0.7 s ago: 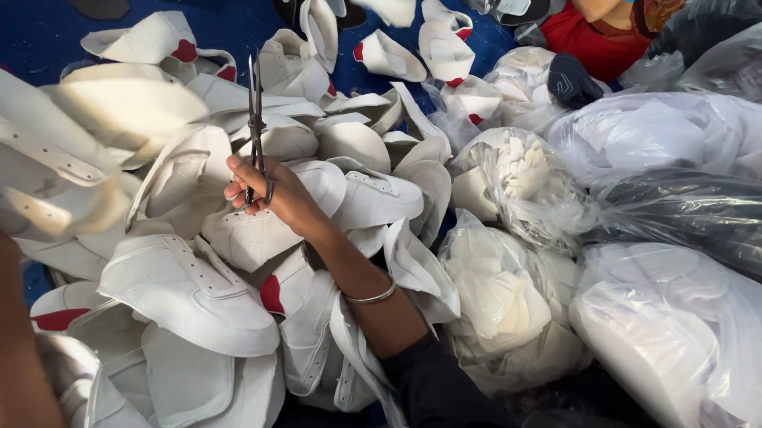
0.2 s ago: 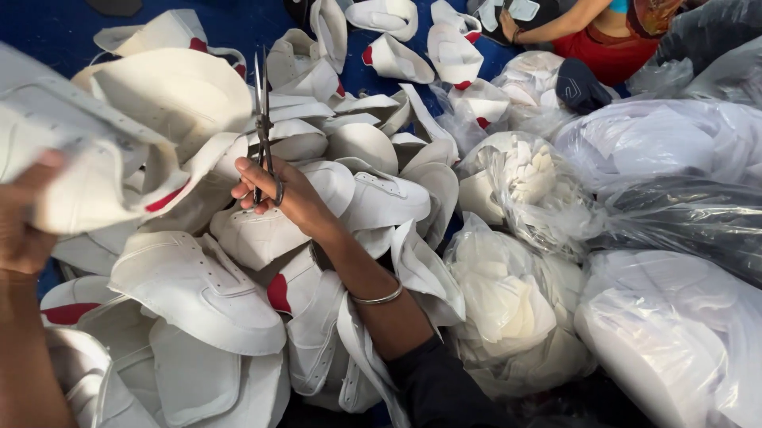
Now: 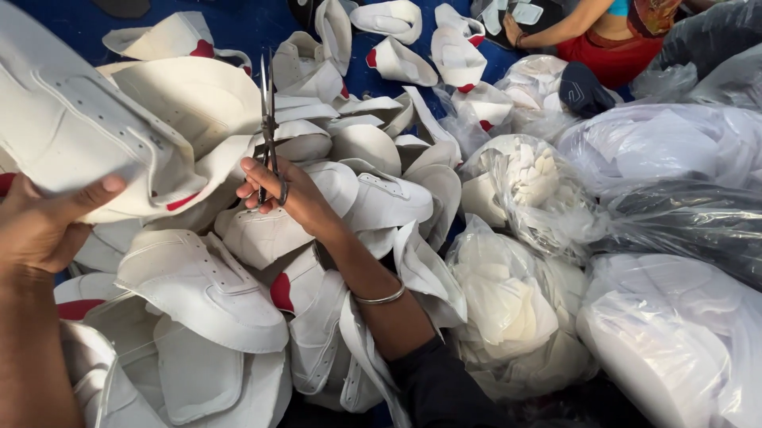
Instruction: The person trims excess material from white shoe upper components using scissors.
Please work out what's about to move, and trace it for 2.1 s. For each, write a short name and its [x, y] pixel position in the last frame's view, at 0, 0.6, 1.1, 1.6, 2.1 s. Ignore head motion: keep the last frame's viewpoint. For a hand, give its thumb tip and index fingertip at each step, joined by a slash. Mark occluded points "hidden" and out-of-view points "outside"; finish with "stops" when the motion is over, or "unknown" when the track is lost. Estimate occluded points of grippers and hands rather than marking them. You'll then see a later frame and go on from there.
metal scissors: [268, 128] [238, 168] [220, 184] [227, 190] [221, 171]
white shoe upper with red heel tab and grey tongue logo: [89, 125] [31, 126] [79, 154] [56, 127] [67, 132]
left hand: [119, 182]/[98, 141] outside [8, 206]/[73, 157] outside/[16, 125] outside/[13, 142]
right hand: [248, 159]/[252, 184] [269, 187]/[255, 220] [260, 194]/[245, 241] [267, 193]/[254, 231] [252, 192]/[254, 227]

